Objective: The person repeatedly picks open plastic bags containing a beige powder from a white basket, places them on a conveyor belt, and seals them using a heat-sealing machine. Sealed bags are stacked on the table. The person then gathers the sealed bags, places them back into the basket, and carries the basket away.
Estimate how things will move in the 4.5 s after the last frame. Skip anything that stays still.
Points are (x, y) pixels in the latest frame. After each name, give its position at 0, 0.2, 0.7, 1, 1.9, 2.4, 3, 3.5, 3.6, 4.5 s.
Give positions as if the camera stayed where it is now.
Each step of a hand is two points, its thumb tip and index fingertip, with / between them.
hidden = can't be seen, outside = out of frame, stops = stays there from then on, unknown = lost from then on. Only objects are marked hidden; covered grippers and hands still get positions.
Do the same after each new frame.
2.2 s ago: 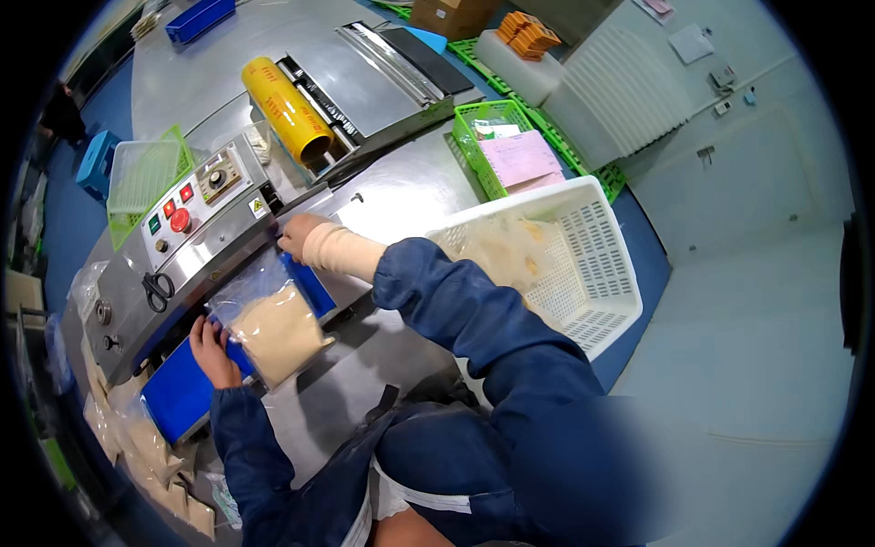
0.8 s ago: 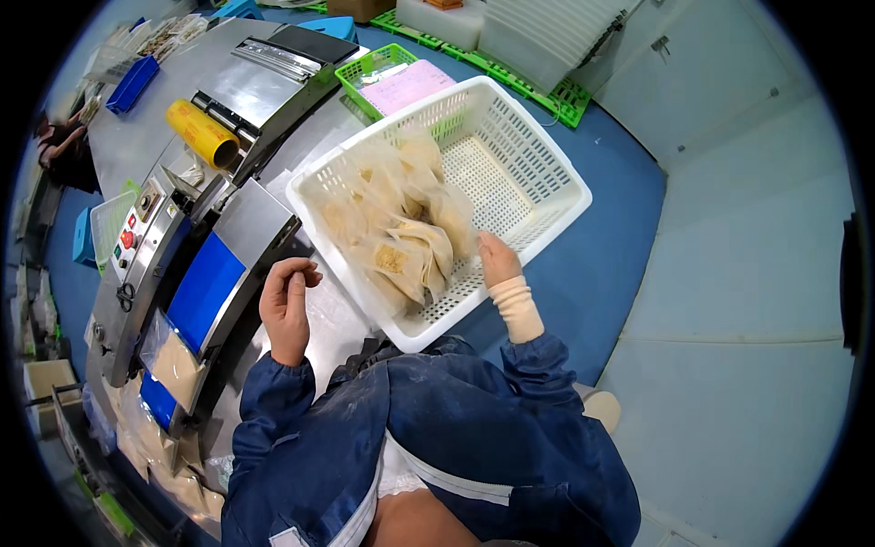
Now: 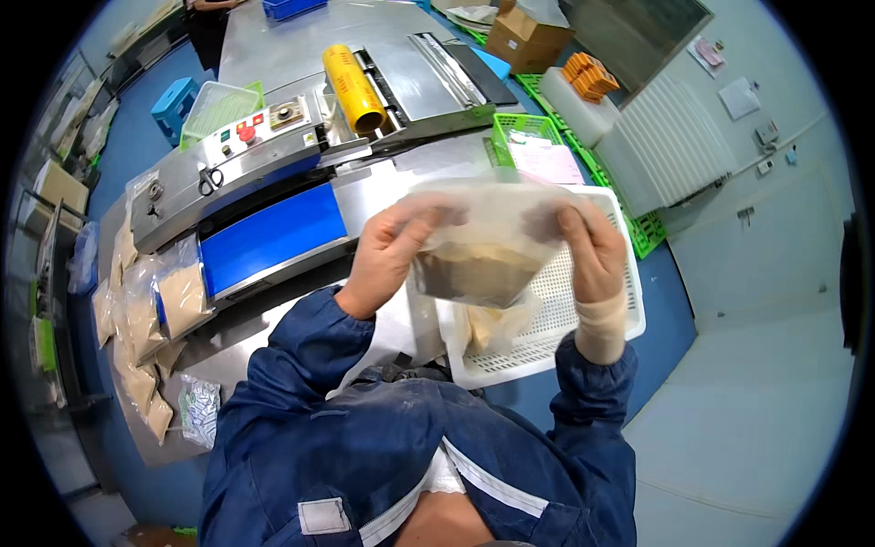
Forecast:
clear bag of beige powder: (481, 248) (411, 228) (387, 223) (406, 229) (374, 245) (347, 259) (150, 324) stops
clear bag of beige powder: hidden hidden hidden hidden hidden hidden hidden (518, 305) (518, 305) (611, 275)
left hand: (430, 215)/(454, 205) (347, 196)/(371, 196) (332, 176)/(346, 181) (352, 176)/(363, 181) (310, 192)/(320, 195) (281, 206)/(288, 208) (248, 264)/(240, 251) (340, 264)/(352, 255) (362, 267)/(374, 260) (489, 230)/(497, 203)
right hand: (565, 214)/(549, 204) (461, 174)/(448, 179) (405, 159)/(401, 167) (421, 163)/(421, 172) (374, 166)/(379, 175) (343, 176)/(352, 191) (456, 171)/(449, 169) (565, 333)/(566, 324) (542, 343)/(547, 330) (656, 268)/(651, 261)

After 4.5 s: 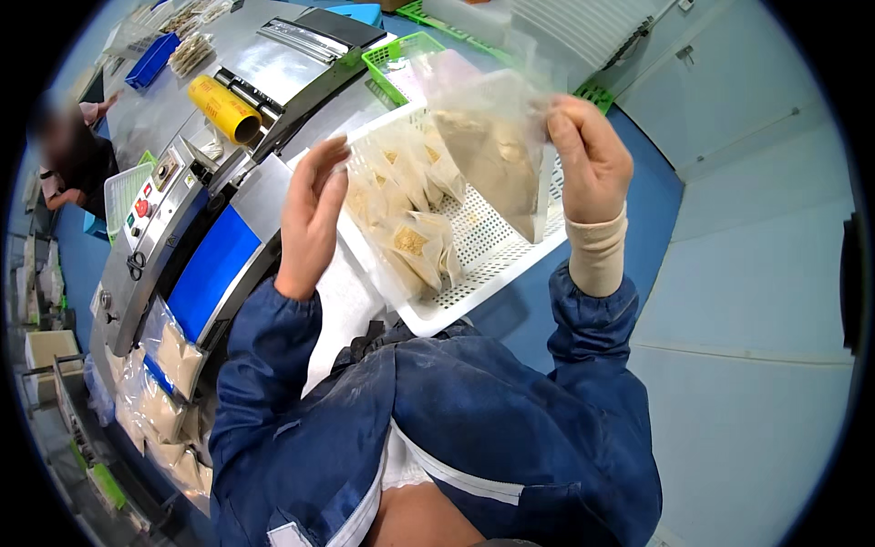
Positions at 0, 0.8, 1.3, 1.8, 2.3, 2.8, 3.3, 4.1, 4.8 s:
clear bag of beige powder: (175, 353) (175, 353) (175, 353) (175, 353) (175, 353) (175, 353) (175, 353) (171, 466) (99, 415)
clear bag of beige powder: (495, 153) (236, 219) (272, 208) (267, 206) (253, 223) (232, 252) (159, 361) stops
left hand: (341, 174)/(341, 142) (201, 220)/(209, 217) (237, 198)/(245, 199) (233, 197)/(239, 195) (219, 217)/(221, 221) (208, 243)/(213, 241) (171, 420)/(181, 412) (194, 450)/(200, 469) (115, 425)/(114, 427)
right hand: (558, 122)/(549, 116) (270, 145)/(266, 152) (296, 146)/(299, 157) (284, 148)/(290, 156) (268, 167)/(276, 172) (249, 186)/(257, 193) (258, 192)/(258, 193) (248, 224)/(250, 226) (255, 218)/(254, 215)

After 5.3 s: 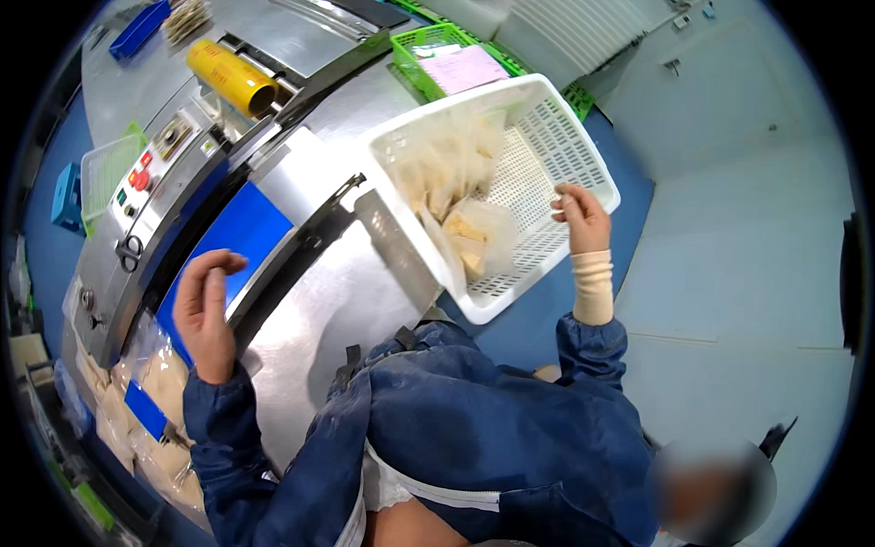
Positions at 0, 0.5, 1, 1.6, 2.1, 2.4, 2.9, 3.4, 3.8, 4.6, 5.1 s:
clear bag of beige powder: (485, 230) (482, 232) (514, 203) (582, 152) (352, 180) (299, 215) (301, 208) (316, 208) (321, 198) (303, 222) (284, 249)
left hand: (215, 272)/(226, 258) (456, 234)/(464, 220) (464, 265)/(465, 253) (477, 223)/(474, 190) (253, 184)/(283, 161) (222, 230)/(241, 215) (231, 209)/(247, 204) (238, 192)/(253, 189) (246, 178)/(259, 174) (218, 206)/(228, 199) (196, 237)/(205, 230)
right hand: (563, 201)/(556, 191) (487, 277)/(494, 239) (538, 224)/(532, 221) (612, 151)/(594, 145) (405, 99)/(381, 111) (325, 140)/(317, 152) (306, 137)/(312, 153) (311, 135)/(314, 148) (318, 126)/(324, 138) (276, 143)/(284, 155) (250, 172)/(260, 182)

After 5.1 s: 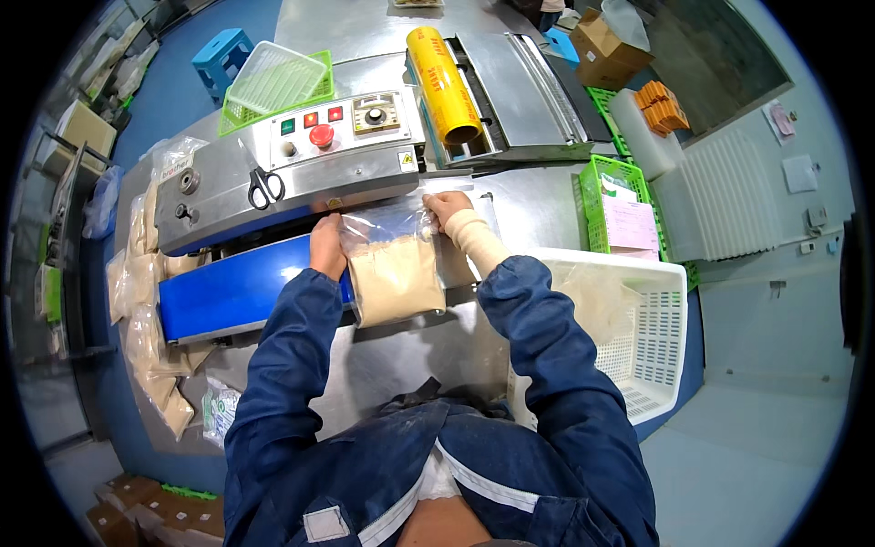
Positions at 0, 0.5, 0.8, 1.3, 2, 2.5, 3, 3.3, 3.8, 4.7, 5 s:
clear bag of beige powder: (392, 264) (355, 273) (172, 319) stops
clear bag of beige powder: hidden hidden hidden (601, 301) (605, 310) (685, 355) (540, 378) (452, 351) (429, 287) (466, 265) (462, 258)
left hand: (338, 214)/(350, 215) (295, 228)/(303, 226) (267, 289)/(264, 274) (441, 317)/(451, 308) (490, 359)/(498, 350) (595, 336)/(608, 313) (511, 363)/(524, 358) (424, 326)/(439, 320) (367, 269)/(375, 267) (414, 201)/(418, 209) (414, 195)/(419, 205)
right hand: (423, 198)/(424, 211) (402, 205)/(402, 221) (622, 253)/(609, 251) (612, 329)/(620, 319) (631, 297)/(625, 291) (703, 337)/(700, 322) (569, 322)/(543, 304) (524, 324)/(505, 291) (489, 257)/(474, 260) (512, 218)/(504, 230) (504, 208)/(498, 218)

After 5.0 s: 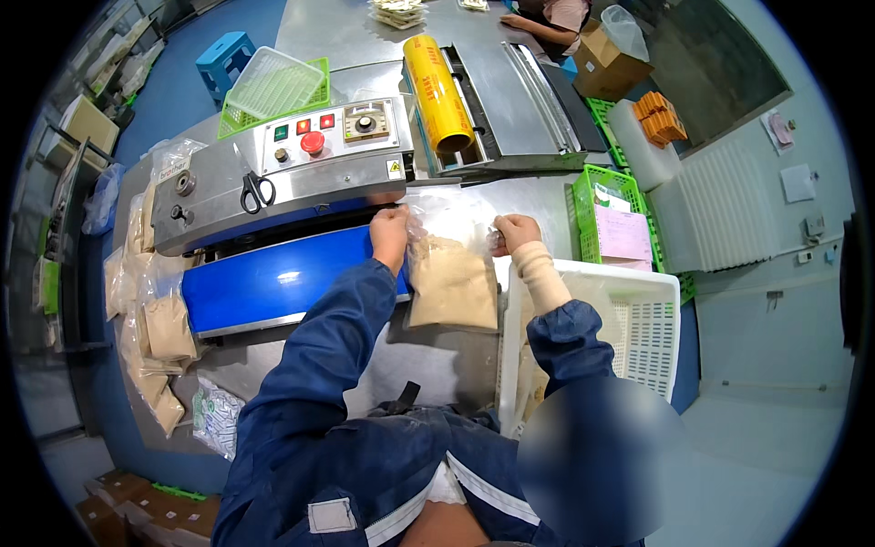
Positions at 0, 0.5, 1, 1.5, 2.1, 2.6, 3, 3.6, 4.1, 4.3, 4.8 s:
clear bag of beige powder: (453, 268) (424, 263) (391, 269) (177, 325) stops
clear bag of beige powder: hidden hidden hidden hidden (588, 327) (594, 321) (650, 362) (549, 418) (425, 344) (401, 319) (403, 278)
left hand: (406, 204)/(411, 214) (369, 209)/(375, 215) (333, 216)/(337, 221) (276, 264)/(270, 254) (405, 317)/(411, 305) (434, 359)/(439, 346) (447, 364)/(452, 351) (501, 380)/(513, 330) (378, 327)/(402, 324) (352, 293)/(373, 291) (362, 251)/(378, 253)
right hand: (496, 218)/(490, 228) (461, 208)/(456, 218) (422, 207)/(420, 216) (488, 217)/(484, 220) (581, 364)/(595, 353) (606, 331)/(604, 330) (672, 359)/(669, 355) (633, 398)/(624, 392) (500, 316)/(487, 312) (475, 284)/(465, 284) (461, 250)/(450, 240)

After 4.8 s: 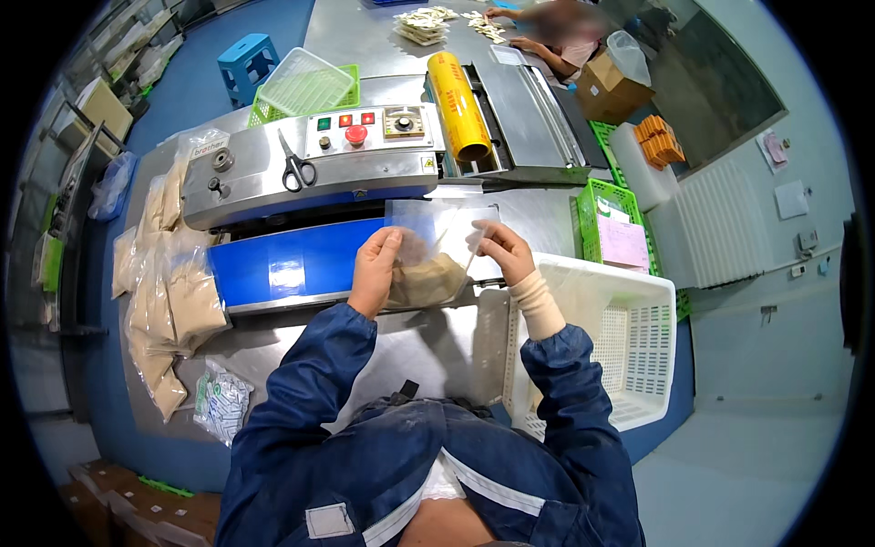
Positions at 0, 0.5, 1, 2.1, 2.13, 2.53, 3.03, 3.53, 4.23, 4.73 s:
clear bag of beige powder: (432, 260) (433, 262) (461, 272) (466, 268) (466, 267) (439, 269) (405, 274) (318, 246) stops
left hand: (397, 233)/(410, 236) (396, 216)/(407, 221) (432, 210)/(441, 217) (431, 203)/(441, 210) (429, 203)/(439, 210) (400, 204)/(409, 211) (364, 212)/(370, 216) (294, 256)/(290, 246) (377, 314)/(378, 300) (199, 295)/(167, 316)
right hand: (485, 238)/(475, 229) (494, 225)/(484, 232) (515, 222)/(510, 229) (514, 206)/(510, 216) (512, 205)/(508, 215) (480, 200)/(479, 210) (445, 201)/(447, 213) (557, 219)/(551, 220) (564, 349)/(580, 329) (605, 351)/(616, 339)

